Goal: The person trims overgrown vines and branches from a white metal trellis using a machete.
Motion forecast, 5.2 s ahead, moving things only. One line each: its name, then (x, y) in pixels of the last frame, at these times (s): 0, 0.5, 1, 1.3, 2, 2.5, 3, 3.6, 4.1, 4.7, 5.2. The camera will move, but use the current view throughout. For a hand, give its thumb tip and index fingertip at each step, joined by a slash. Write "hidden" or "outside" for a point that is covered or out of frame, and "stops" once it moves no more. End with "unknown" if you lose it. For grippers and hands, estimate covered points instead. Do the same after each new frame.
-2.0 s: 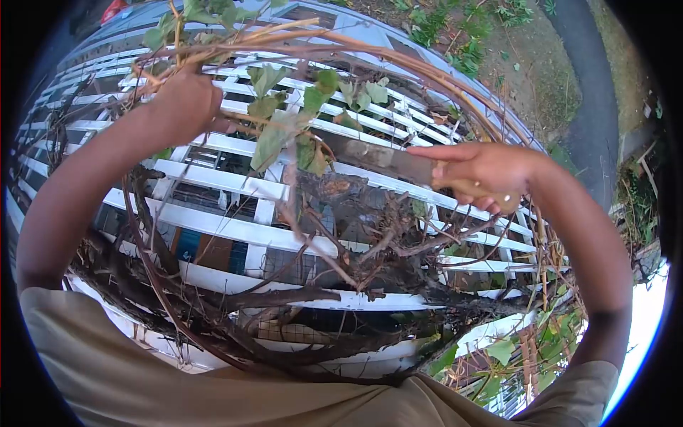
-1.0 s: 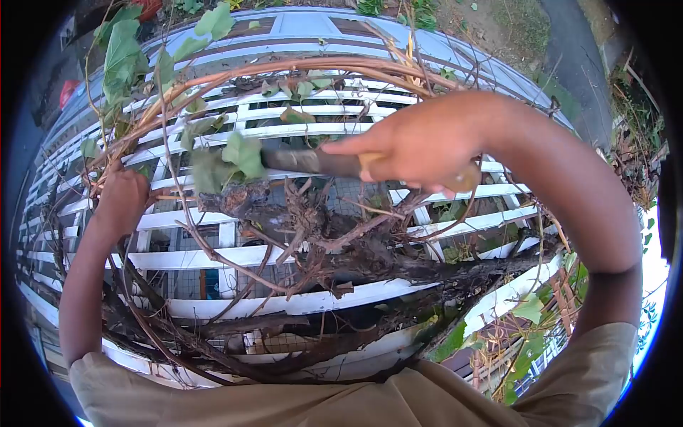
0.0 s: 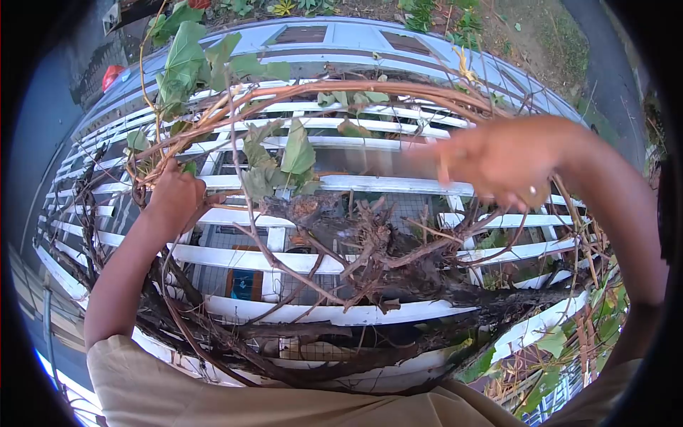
machete with wooden handle: (395, 163) (407, 160) (420, 158) (426, 131) (413, 126) (424, 174) (398, 179) (434, 119) (434, 155) (428, 124) (433, 144)
long orange vine cane: (368, 86) (390, 88) (427, 70) (436, 89) (383, 91) (380, 88) (387, 82) (400, 79) (399, 87) (400, 82) (397, 88)
long reddish-brown vine cane: (400, 85) (421, 86) (460, 75) (464, 92) (408, 84) (409, 87) (416, 80) (431, 76) (430, 85) (432, 81) (428, 86)
short leafy vine shoot: (272, 192) (272, 192) (285, 189) (306, 163) (291, 205) (291, 194) (286, 190) (297, 196) stops
left hand: (217, 200)/(187, 202) (218, 205)/(191, 209) (253, 161)/(245, 160) (275, 153)/(266, 158) (239, 194)/(250, 188) (240, 181)/(244, 176) (243, 182)/(246, 178) (252, 175)/(261, 167) (252, 182)/(259, 172) (250, 183)/(260, 173) (244, 184)/(246, 176)
right hand: (455, 166)/(430, 142) (452, 171)/(426, 152) (463, 166)/(436, 151) (459, 146)/(434, 123) (464, 150)/(436, 124) (485, 182)/(459, 166) (451, 188)/(423, 167) (476, 142)/(453, 118) (480, 166)/(453, 151) (483, 151)/(451, 125) (478, 170)/(453, 145)

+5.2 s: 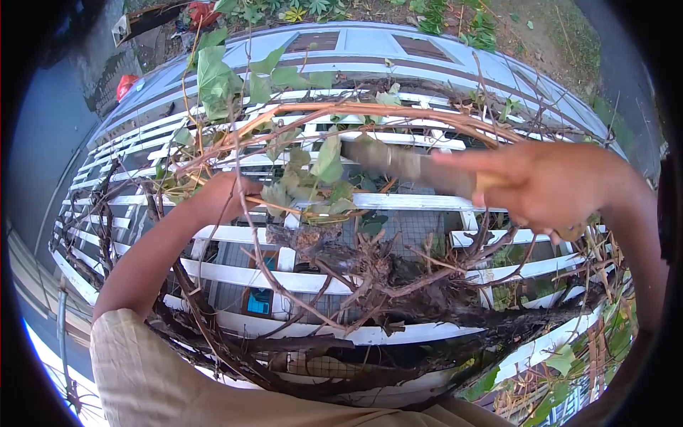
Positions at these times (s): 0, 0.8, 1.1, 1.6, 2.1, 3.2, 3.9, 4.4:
machete with wooden handle: (438, 174) (431, 197) (452, 144) (504, 169) (467, 200) (400, 96) (486, 181) (511, 205)
long orange vine cane: (400, 111) (395, 111) (413, 82) (442, 89) (449, 77) (435, 45) (536, 123) (536, 123)
long reddish-brown vine cane: (432, 110) (427, 111) (446, 83) (488, 91) (488, 79) (488, 44) (553, 85) (553, 85)
short leafy vine shoot: (304, 213) (298, 214) (339, 157) (395, 159) (364, 153) (329, 152) (360, 192) (341, 209)
left hand: (254, 204)/(256, 196) (250, 201)/(254, 198) (303, 146)/(300, 143) (365, 141)/(359, 141) (325, 144)/(321, 137) (290, 111)/(292, 99) (295, 203)/(310, 194) (281, 241)/(293, 229)
right hand: (482, 206)/(460, 172) (491, 213)/(457, 183) (515, 190)/(476, 138) (569, 247)/(557, 196) (560, 296)/(541, 242) (462, 136)/(453, 111) (526, 278)/(530, 235) (524, 275)/(529, 242)

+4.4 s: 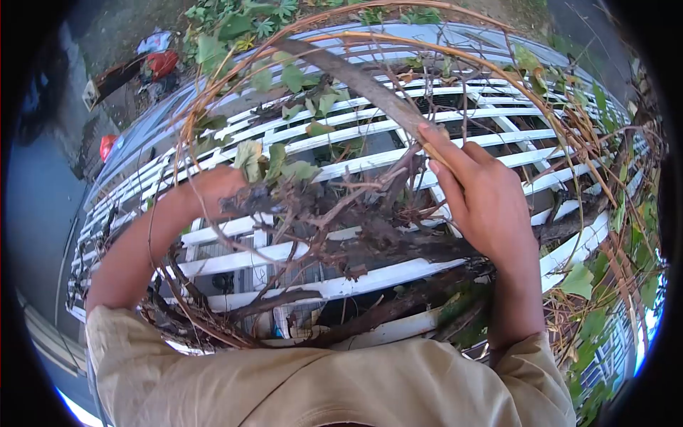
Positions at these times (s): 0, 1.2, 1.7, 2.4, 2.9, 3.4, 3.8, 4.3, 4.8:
machete with wooden handle: (390, 104) (384, 94) (386, 96) (389, 96) (391, 96) (396, 96) (393, 96) (406, 103) (384, 97)
short leafy vine shoot: (283, 176) (286, 177) (300, 151) (328, 165) (324, 160) (319, 146) (296, 142) (304, 161) (276, 141)
left hand: (240, 214)/(247, 202) (293, 165)/(279, 167) (294, 143)/(288, 138) (335, 167)/(323, 160) (328, 164)/(325, 165) (331, 147)/(325, 157) (281, 143)/(269, 162) (271, 169)/(257, 185) (294, 118)/(283, 132)
right hand: (443, 165)/(432, 131) (461, 167)/(443, 125) (462, 163)/(445, 122) unknown

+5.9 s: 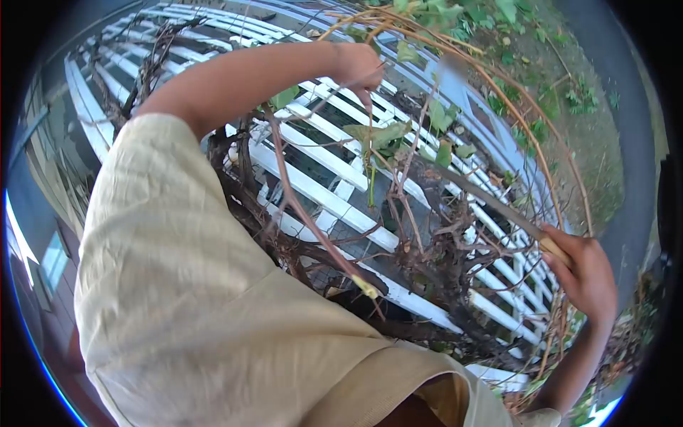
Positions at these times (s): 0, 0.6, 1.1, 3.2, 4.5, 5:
machete with wooden handle: (502, 208) (396, 142) (407, 141) (628, 230) (608, 381) hidden
long orange vine cane: (512, 112) (512, 112) (542, 110) (609, 219) (600, 294) (601, 274)
long reddish-brown vine cane: (539, 110) (539, 110) (575, 106) (654, 248) hidden hidden
left hand: (365, 107)/(354, 82) (404, 109)/(409, 91) (475, 69)/(461, 47) outside unknown
right hand: (550, 261)/(552, 229) (438, 175)/(443, 162) (436, 161)/(447, 160) (601, 293)/(584, 273) (564, 401)/(559, 385) (564, 412)/(562, 403)

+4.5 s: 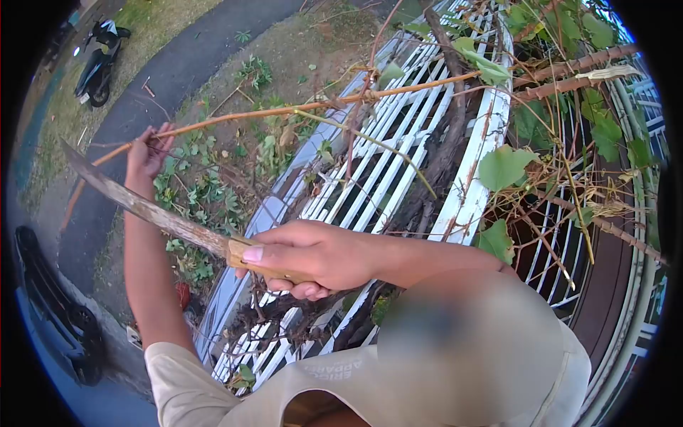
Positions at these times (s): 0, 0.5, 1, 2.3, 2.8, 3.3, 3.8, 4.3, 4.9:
machete with wooden handle: (176, 224) (176, 170) outside hidden outside (523, 6) (474, 93) (403, 60) (439, 99)
long orange vine cane: (288, 110) (294, 96) (324, 141) (329, 154) (323, 158) (328, 161) (317, 179) (237, 107) (317, 145)
left hand: (150, 127)/(156, 130) (115, 106)/(122, 109) (203, 197)/(204, 200) (214, 204)/(215, 206) (213, 205)/(214, 208) (217, 211)/(217, 215) (213, 235)/(214, 235) (106, 180)/(104, 183) (239, 161)/(230, 150)
right hand: (247, 252)/(241, 277) (263, 226)/(245, 261) (493, 55)/(479, 55) unknown

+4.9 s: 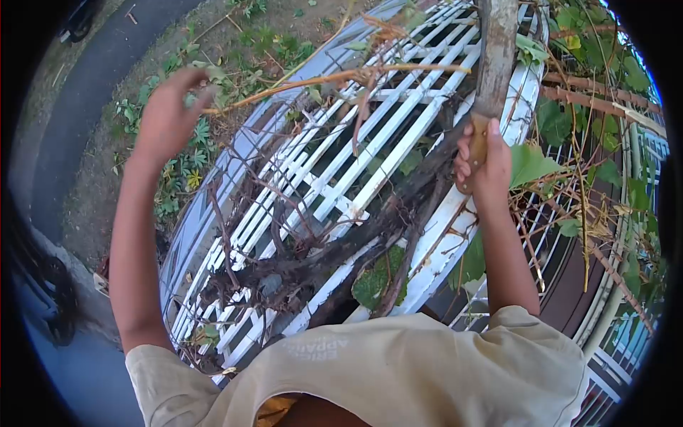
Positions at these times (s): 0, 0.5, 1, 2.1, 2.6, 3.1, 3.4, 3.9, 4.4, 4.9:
machete with wooden handle: (495, 69) (467, 26) (493, 203) (314, 102) (333, 147) (357, 206) (372, 246) (339, 283) (317, 234) (323, 201)
long orange vine cane: (315, 81) (276, 106) stops
thin bare brown twig: hidden hidden hidden (286, 192) (302, 171) (303, 176) (293, 186) (285, 102) (260, 147) (260, 175)
left hand: (215, 92)/(205, 77) (355, 171)/(347, 160) (344, 170)/(342, 163) (277, 184)/(277, 170) (284, 164)/(269, 158) (283, 176)/(271, 169) (273, 191)/(269, 165) (319, 197)/(322, 183) (297, 200)/(300, 195) (254, 162)/(253, 163)
right hand: (494, 119)/(464, 131) (486, 117)/(459, 130) (564, 215)/(577, 186) (375, 129)/(377, 167) (523, 174)/(545, 174) (438, 259)/(482, 250) (438, 304)/(490, 272) (362, 321)/(406, 308) (339, 261)/(367, 241) (366, 223)/(392, 199)

